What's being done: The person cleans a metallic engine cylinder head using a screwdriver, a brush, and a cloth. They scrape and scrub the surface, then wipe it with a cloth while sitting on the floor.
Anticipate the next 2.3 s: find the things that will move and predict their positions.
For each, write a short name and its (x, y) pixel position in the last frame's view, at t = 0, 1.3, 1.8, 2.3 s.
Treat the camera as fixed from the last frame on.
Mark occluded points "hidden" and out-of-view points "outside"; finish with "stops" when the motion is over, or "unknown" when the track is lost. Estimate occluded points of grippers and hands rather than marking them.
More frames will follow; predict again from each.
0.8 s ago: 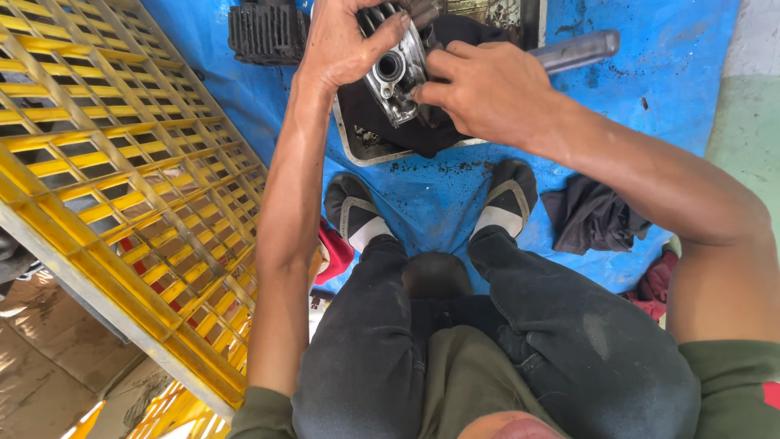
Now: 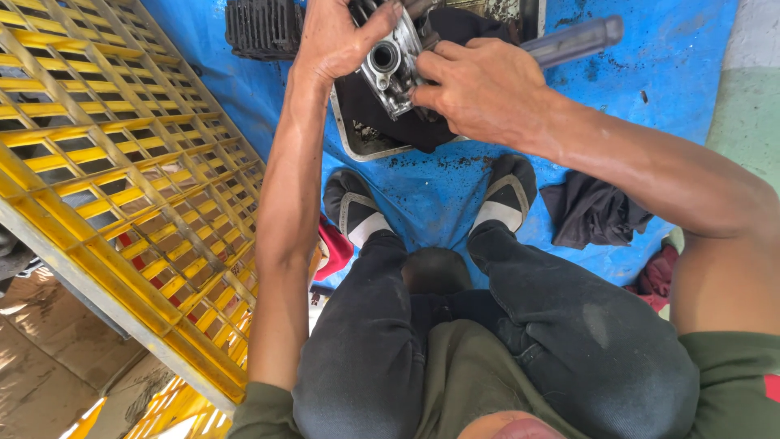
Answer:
screwdriver with translucent gray handle: (551, 50) (539, 34) (541, 42) (555, 56)

